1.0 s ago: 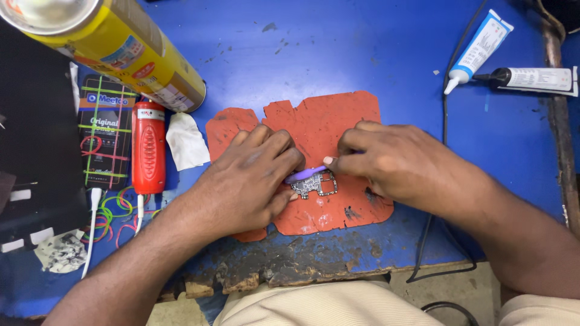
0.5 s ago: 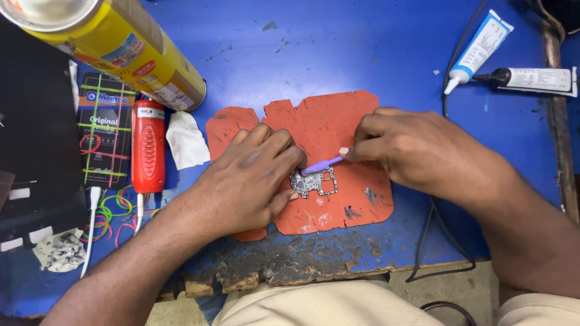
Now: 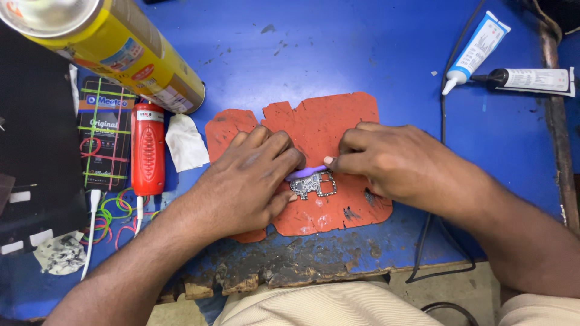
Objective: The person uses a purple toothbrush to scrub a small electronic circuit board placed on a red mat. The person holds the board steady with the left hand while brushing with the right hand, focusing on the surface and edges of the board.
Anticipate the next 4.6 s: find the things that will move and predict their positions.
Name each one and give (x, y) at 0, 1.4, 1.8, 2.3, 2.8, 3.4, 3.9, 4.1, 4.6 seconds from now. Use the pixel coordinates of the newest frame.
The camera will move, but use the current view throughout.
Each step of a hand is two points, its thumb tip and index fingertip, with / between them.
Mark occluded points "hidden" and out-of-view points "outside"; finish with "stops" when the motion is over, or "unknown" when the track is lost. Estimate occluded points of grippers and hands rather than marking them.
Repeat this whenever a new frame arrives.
purple toothbrush: (323, 168) (323, 173) (333, 167) (333, 169) (332, 169) (322, 176) (337, 163) (324, 175) (336, 166)
right hand: (377, 180)/(342, 163) (382, 183)/(344, 167) (373, 176)/(339, 168) (375, 174)/(344, 165) (373, 179)/(339, 168) (376, 179)/(335, 162) (372, 168)/(354, 160) (374, 178)/(353, 166) (371, 176)/(353, 167)

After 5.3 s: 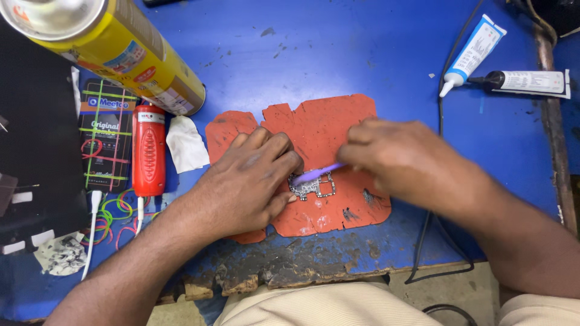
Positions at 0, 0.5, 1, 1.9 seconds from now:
purple toothbrush: (331, 168) (335, 166) (320, 178) (340, 146)
right hand: (376, 182)/(356, 163) (368, 171)/(352, 163) (364, 172)/(350, 167) (365, 125)/(368, 116)

